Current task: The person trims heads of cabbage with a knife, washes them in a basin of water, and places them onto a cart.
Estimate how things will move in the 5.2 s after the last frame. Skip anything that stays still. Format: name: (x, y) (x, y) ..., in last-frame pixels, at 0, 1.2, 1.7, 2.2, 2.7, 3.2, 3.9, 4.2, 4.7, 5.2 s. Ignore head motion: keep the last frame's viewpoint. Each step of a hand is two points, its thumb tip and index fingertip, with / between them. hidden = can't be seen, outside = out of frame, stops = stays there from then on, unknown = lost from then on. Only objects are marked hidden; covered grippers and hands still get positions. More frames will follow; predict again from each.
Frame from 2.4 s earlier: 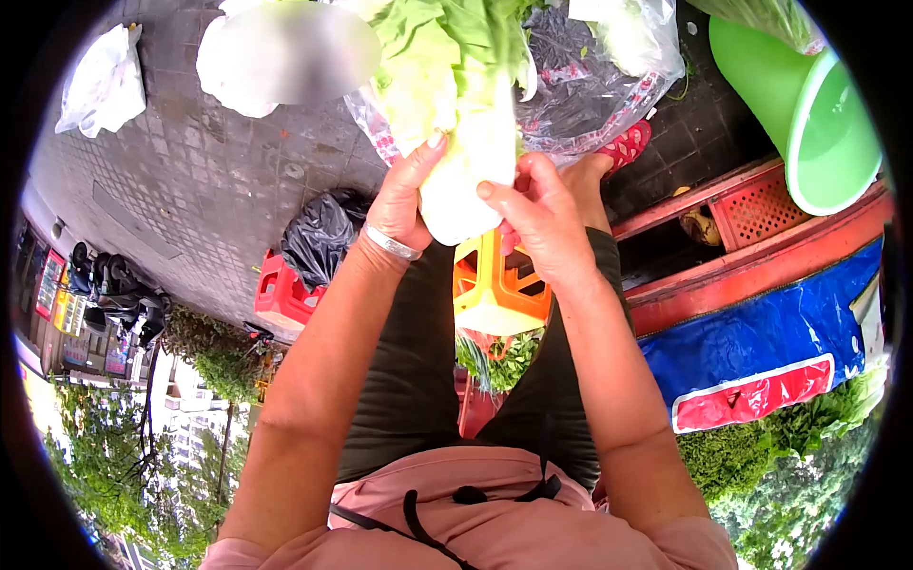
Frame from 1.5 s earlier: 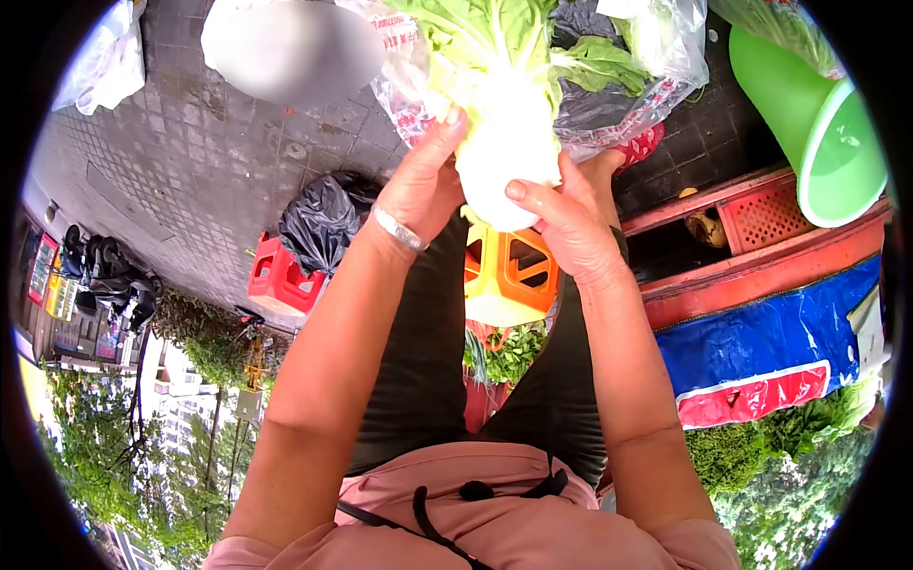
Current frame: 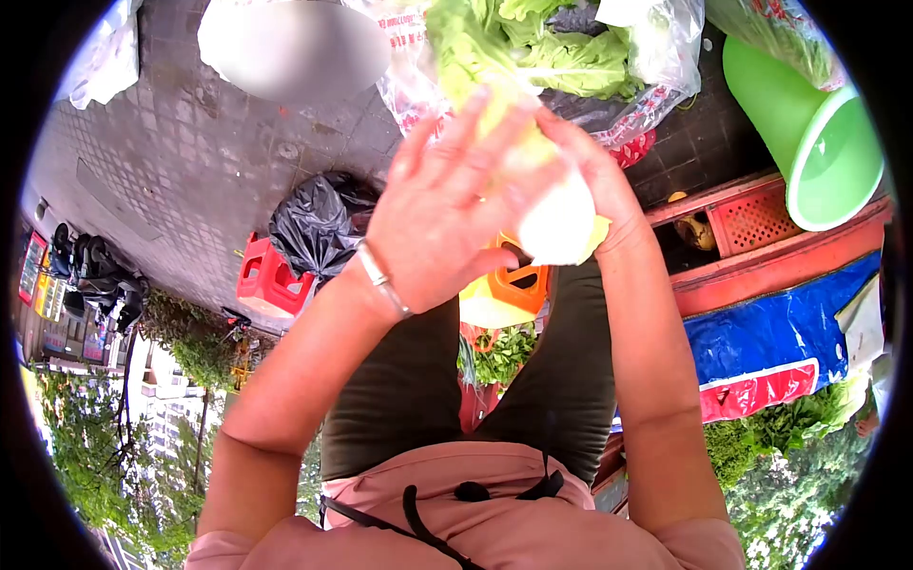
napa cabbage head: (525, 150) (410, 128) (440, 146) (397, 139) (673, 167) (826, 176) hidden hidden (801, 434) (714, 430)
curved knife with wooden handle: hidden (502, 64) (464, 159) (570, 55) hidden hidden hidden hidden hidden hidden
left hand: (505, 244)/(548, 153) (435, 172)/(422, 105) (459, 187)/(462, 133) (422, 186)/(416, 106) (842, 127)/(744, 67) (624, 190)/(594, 157) (633, 209)/(612, 175) (549, 226)/(530, 177) (358, 193)/(350, 143) (694, 312)/(694, 281)
right hand: (559, 114)/(508, 130) (517, 106)/(512, 115) (488, 186)/(517, 181) (582, 79)/(596, 81) (655, 194)/(659, 86) (821, 138)/(818, 127) unknown

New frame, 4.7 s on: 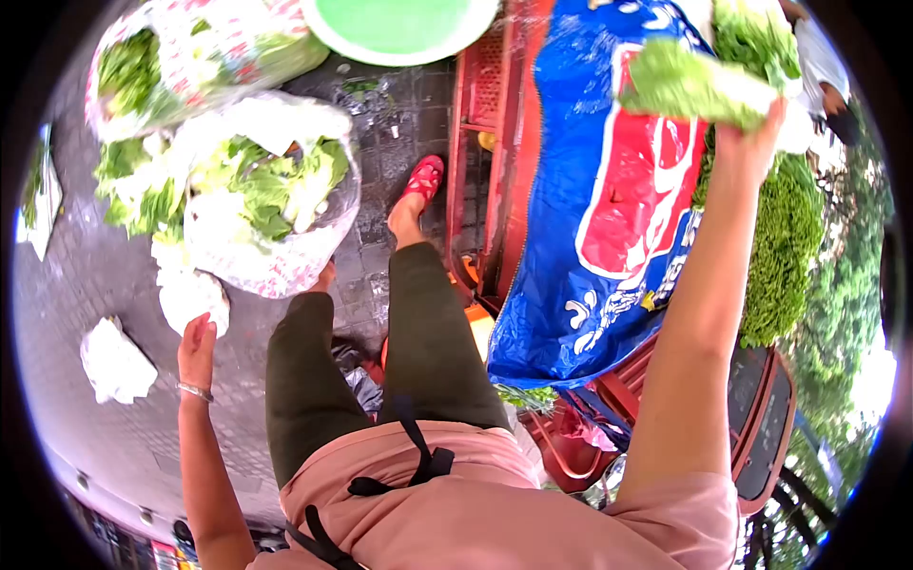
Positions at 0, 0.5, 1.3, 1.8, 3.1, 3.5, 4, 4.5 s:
napa cabbage head: (706, 88) (727, 219) hidden hidden hidden hidden hidden hidden
napa cabbage head: hidden hidden hidden (324, 115) (324, 115) (326, 121) (293, 156) (273, 229)
curved knife with wooden handle: hidden hidden hidden hidden (338, 115) (338, 112) (328, 162) (323, 269)
left hand: (211, 324)/(208, 314) (365, 218)/(356, 207) (314, 264)/(307, 261) (280, 256)/(279, 250) (300, 221)/(295, 218) (305, 218)/(299, 216) (303, 230)/(304, 229) (267, 264)/(283, 264)
right hand: (777, 101)/(766, 97) (761, 212)/(749, 207) (639, 148)/(631, 141) (297, 171)/(295, 166) (330, 132)/(341, 117) (333, 137)/(345, 115) (290, 158)/(312, 149) (314, 213)/(290, 254)

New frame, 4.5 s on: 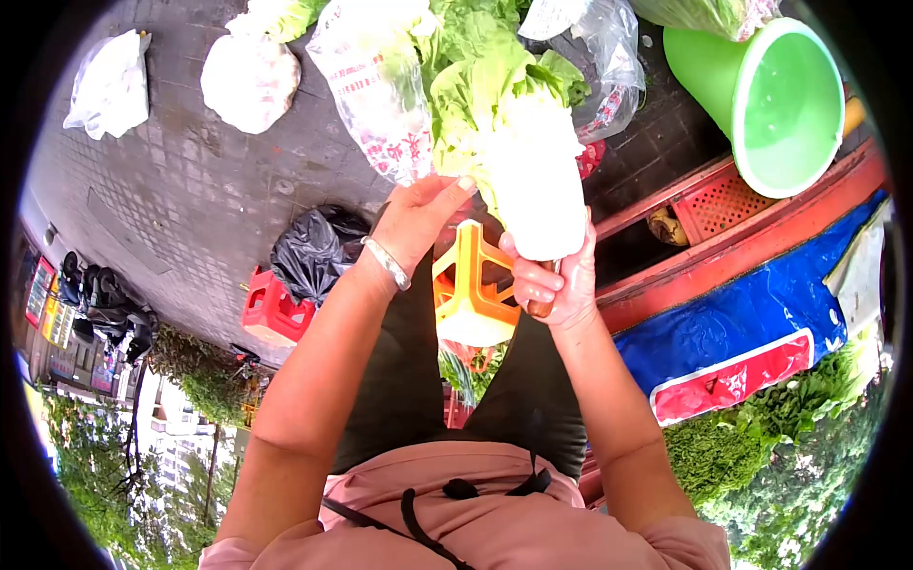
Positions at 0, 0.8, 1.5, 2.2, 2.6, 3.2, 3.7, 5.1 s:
napa cabbage head: (516, 150) (448, 137) (379, 175) (428, 171) (425, 174) (408, 183) (384, 183) (403, 242)
curved knife with wooden handle: (546, 278) (477, 163) (566, 222) (524, 184) (518, 209) (504, 180) (583, 164) (521, 184)
loose outer cabbage leaves: hidden hidden (489, 186) (513, 121) (513, 121) (513, 121) hidden hidden
loose outer cabbage leaf: hidden hidden hidden hidden hidden hidden (554, 80) (540, 63)
left hand: (469, 184)/(472, 188) (398, 145)/(468, 148) (342, 189)/(409, 176) (374, 188)/(394, 171) (374, 190)/(427, 191) (358, 184)/(425, 169) (375, 195)/(401, 178) (434, 287)/(444, 214)
right hand: (592, 207)/(513, 207) (433, 241)/(491, 207) (470, 260)/(487, 242) (442, 248)/(458, 212) (458, 236)/(459, 222) (410, 241)/(435, 212) (501, 189)/(519, 188) (489, 304)/(511, 263)

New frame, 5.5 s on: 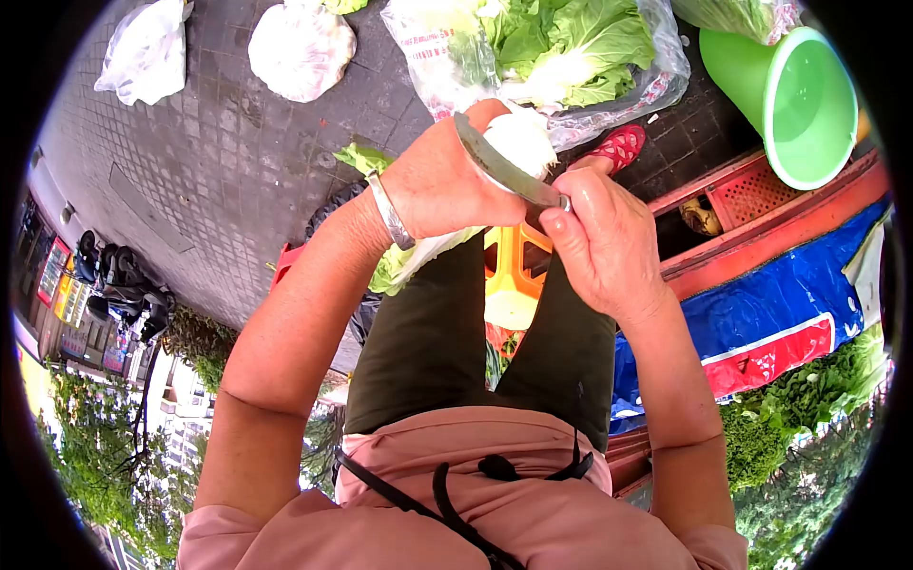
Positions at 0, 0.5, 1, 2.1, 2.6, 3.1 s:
napa cabbage head: (499, 164) (451, 134) (708, 131) (801, 91) hidden (831, 376)
curved knife with wooden handle: (528, 185) (616, 69) hidden (562, 29) stops
left hand: (518, 212)/(537, 155) (495, 176)/(478, 101) (727, 12)/outside (693, 143)/(679, 133) (647, 152)/(642, 135) (500, 139)/(485, 119)
right hand: (534, 218)/(569, 198) (605, 96)/(620, 78) (764, 121)/(733, 84) (812, 86)/(811, 80) unknown

